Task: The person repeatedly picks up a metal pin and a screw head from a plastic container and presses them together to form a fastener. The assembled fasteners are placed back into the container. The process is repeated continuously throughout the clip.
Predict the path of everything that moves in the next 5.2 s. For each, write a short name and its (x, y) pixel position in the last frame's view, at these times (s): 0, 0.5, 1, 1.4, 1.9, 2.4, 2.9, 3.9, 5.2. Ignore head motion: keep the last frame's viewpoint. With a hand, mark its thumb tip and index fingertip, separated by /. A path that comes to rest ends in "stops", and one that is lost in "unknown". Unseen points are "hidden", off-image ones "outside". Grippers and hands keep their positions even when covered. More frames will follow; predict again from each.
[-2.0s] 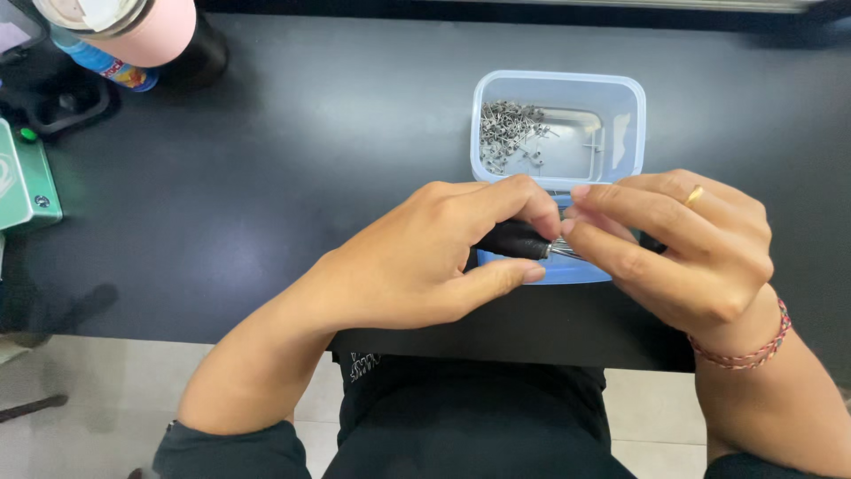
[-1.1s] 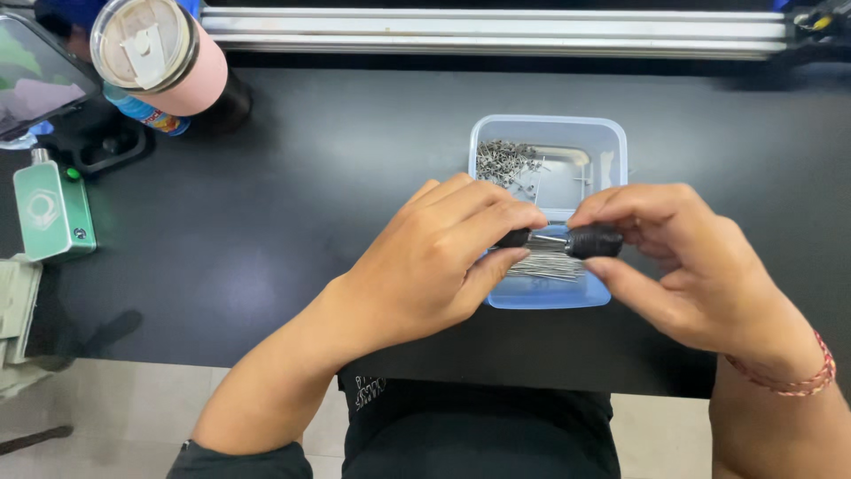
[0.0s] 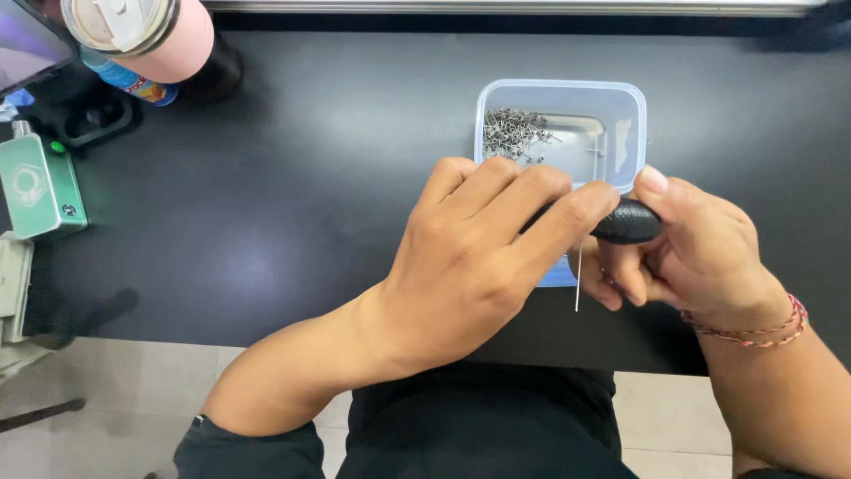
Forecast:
black coiling tool handle with metal rod: (539, 217) (529, 211) (532, 212) (534, 213) (533, 216) (508, 183) (486, 155) (522, 238) (554, 198)
black rounded coiling tool cap: (626, 221) (616, 219) (607, 218) (602, 213) (602, 214) (671, 187) hidden hidden (617, 195)
thin metal pin: (578, 275) (570, 258) (564, 242) (560, 212) (559, 215) hidden hidden hidden hidden
left hand: (556, 193)/(603, 194) (509, 194)/(605, 184) (515, 196)/(599, 172) (559, 201)/(576, 134) (535, 182)/(584, 138) (488, 128)/(545, 119) (481, 159)/(521, 112) (549, 264)/(558, 235) (555, 206)/(582, 179)
right hand: (646, 177)/(649, 298) (647, 166)/(627, 275) (639, 172)/(618, 271) (611, 214)/(593, 219) (577, 236)/(608, 187) (628, 184)/(643, 169) (554, 246)/(591, 246) (588, 211)/(573, 229) (652, 210)/(641, 176)

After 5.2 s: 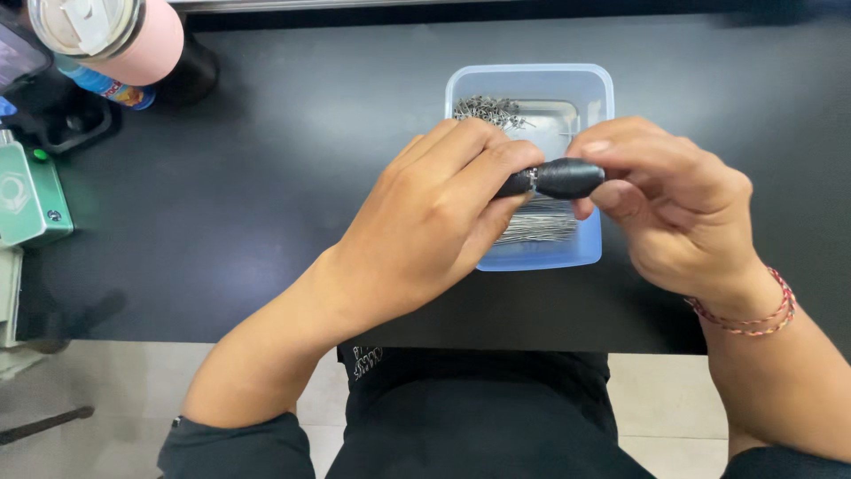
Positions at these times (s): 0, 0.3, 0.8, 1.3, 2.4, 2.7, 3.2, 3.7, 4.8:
black coiling tool handle with metal rod: (508, 184) (503, 187) (509, 195) (507, 197) (487, 214) (481, 218) (491, 214) hidden (469, 220)
black rounded coiling tool cap: (569, 178) (566, 181) (578, 192) (579, 190) (580, 206) (623, 204) (623, 203) (622, 202) (632, 212)
thin metal pin: (533, 177) (527, 183) (534, 196) (530, 196) (524, 210) (523, 214) (535, 213) hidden hidden
left hand: (511, 192)/(531, 163) (504, 200)/(520, 156) (525, 183)/(533, 109) (530, 188)/(533, 118) (499, 173)/(558, 141) (519, 243)/(529, 113) (523, 246)/(537, 144) (412, 135)/(465, 99) (497, 240)/(515, 210)
right hand: (604, 191)/(590, 158) (578, 194)/(556, 169) (570, 209)/(588, 166) (569, 208)/(587, 161) (549, 233)/(584, 179) (600, 229)/(652, 191) (566, 213)/(558, 206) (549, 176)/(570, 158) (563, 200)/(567, 204)

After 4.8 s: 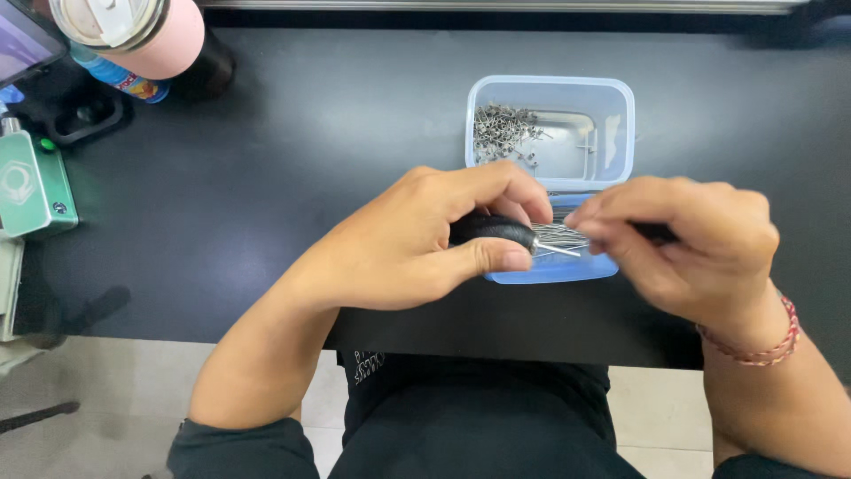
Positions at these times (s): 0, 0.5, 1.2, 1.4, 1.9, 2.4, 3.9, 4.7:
black coiling tool handle with metal rod: (495, 234) (522, 244) (515, 197) (517, 200) (517, 207) (499, 201) (509, 204) (506, 217)
black rounded coiling tool cap: (654, 232) (653, 233) (602, 198) (588, 197) (583, 209) (581, 211) (590, 216) hidden
thin metal pin: hidden hidden (532, 141) (532, 141) (558, 231) (553, 220) hidden (547, 215)
left hand: (523, 256)/(541, 226) (546, 272)/(567, 245) (504, 197)/(529, 183) (508, 194)/(531, 184) (524, 215)/(535, 188) (497, 191)/(544, 185) (499, 200)/(558, 191) (536, 241)/(559, 146)
right hand: (584, 216)/(588, 221) (569, 228)/(577, 238) (607, 216)/(632, 165) (600, 220)/(606, 188) (586, 246)/(573, 186) (574, 239)/(605, 189) (571, 262)/(598, 190) (575, 225)/(556, 211)

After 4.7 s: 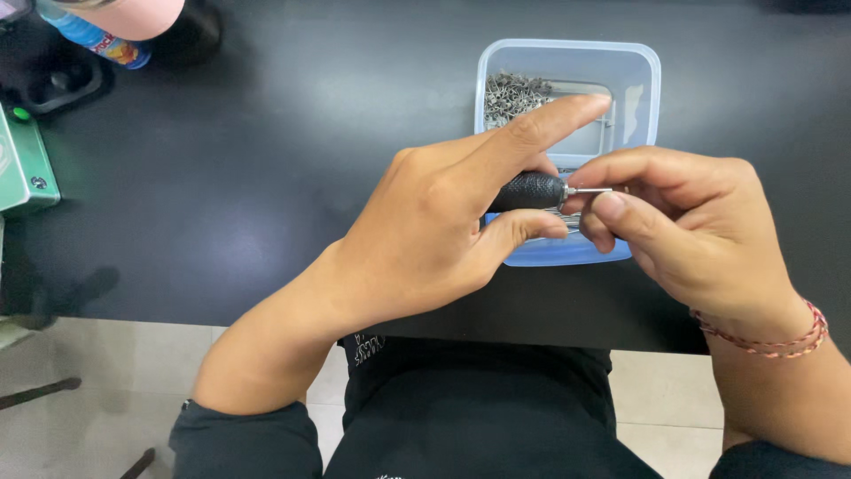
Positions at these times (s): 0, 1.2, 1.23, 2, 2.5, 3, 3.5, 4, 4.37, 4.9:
black coiling tool handle with metal rod: (525, 192) (499, 149) (498, 151) (528, 225) (543, 203) (532, 174) (537, 186) (542, 191) (520, 181) (553, 191)
black rounded coiling tool cap: hidden hidden hidden (669, 233) (691, 199) (617, 177) (598, 182) (628, 194) (614, 191) (617, 190)
thin metal pin: hidden (592, 224) (592, 224) hidden hidden (549, 115) (562, 178) (577, 190) (589, 199) (573, 190)
left hand: (555, 219)/(591, 110) (513, 164)/(550, 97) (514, 168)/(550, 102) (553, 259)/(571, 226) (561, 214)/(580, 188) (519, 168)/(546, 155) (536, 192)/(560, 164) (571, 170)/(624, 153) (556, 165)/(586, 129) (555, 161)/(592, 112)
right hand: (597, 201)/(575, 187) (564, 210)/(599, 226) (569, 209)/(596, 223) (612, 185)/(593, 215) (602, 166)/(631, 140) (625, 196)/(639, 163) (650, 181)/(613, 208) (665, 148)/(621, 246) (607, 222)/(643, 150) (600, 213)/(640, 155)

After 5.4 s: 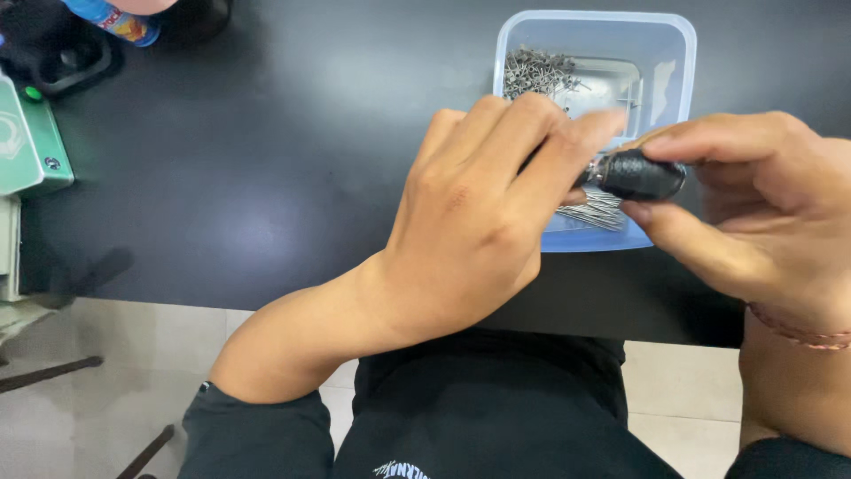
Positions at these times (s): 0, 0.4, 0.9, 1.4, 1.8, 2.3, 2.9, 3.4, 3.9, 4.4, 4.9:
black coiling tool handle with metal rod: (545, 162) (544, 162) (524, 127) (506, 95) (508, 192) (548, 206) (541, 158) (546, 160) (555, 172) (553, 168) (563, 174)
black rounded coiling tool cap: (642, 174) (636, 176) (695, 147) (703, 177) (709, 202) (697, 193) (640, 156) (610, 158) (653, 176) (649, 180) (645, 184)
thin metal pin: hidden hidden hidden hidden hidden hidden (558, 93) (573, 151) (599, 239) (600, 225) (605, 198)
left hand: (568, 148)/(610, 120) (539, 148)/(600, 140) (468, 67)/(566, 0) (520, 117)/(553, 22) (532, 219)/(556, 190) (575, 235)/(596, 212) (523, 164)/(560, 139) (541, 170)/(575, 133) (578, 148)/(632, 145) (545, 149)/(642, 141) (542, 158)/(650, 111)
right hand: (625, 200)/(666, 144) (670, 185)/(664, 117) (658, 159)/(731, 128) (605, 199)/(632, 215) (637, 182)/(634, 166) (604, 192)/(600, 203) (647, 168)/(677, 118) (630, 172)/(640, 146) (682, 125)/(657, 260) (693, 118)/(661, 242) (684, 119)/(653, 243)

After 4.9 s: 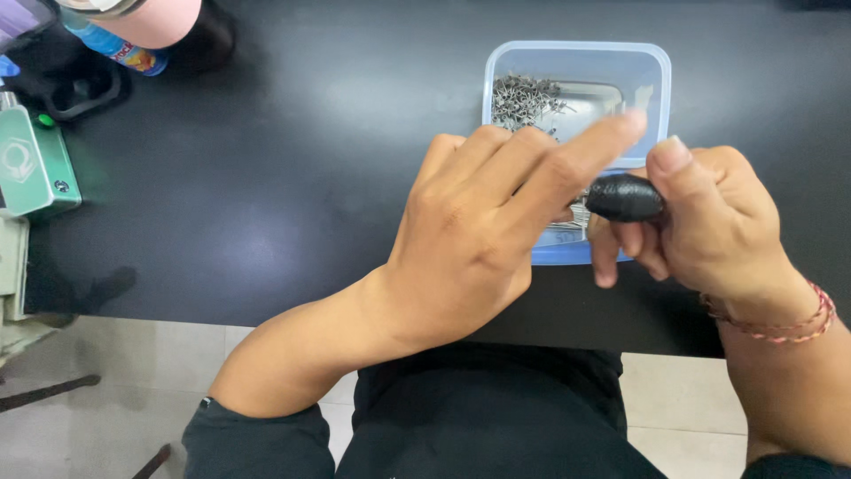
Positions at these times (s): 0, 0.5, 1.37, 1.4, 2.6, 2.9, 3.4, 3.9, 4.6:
black coiling tool handle with metal rod: (546, 190) (556, 195) (526, 198) (527, 198) (494, 137) (512, 157) (526, 230) (532, 218) (537, 177)
black rounded coiling tool cap: (625, 198) (620, 194) (681, 177) (671, 181) hidden hidden (673, 226) (673, 217) (627, 173)
thin metal pin: (585, 213) (574, 193) (568, 195) (569, 195) hidden hidden hidden hidden hidden
left hand: (527, 175)/(622, 132) (526, 169)/(617, 120) (559, 233)/(582, 94) (559, 231)/(583, 100) (498, 154)/(521, 81) (521, 172)/(553, 100) (553, 268)/(565, 225) (559, 247)/(564, 213) (529, 176)/(550, 162)
right hand: (656, 139)/(635, 255) (655, 145)/(625, 253) (651, 199)/(685, 155) (648, 194)/(672, 147) (573, 197)/(618, 225) (579, 203)/(622, 228) (585, 198)/(584, 221) (584, 177)/(584, 204) (624, 194)/(633, 147)

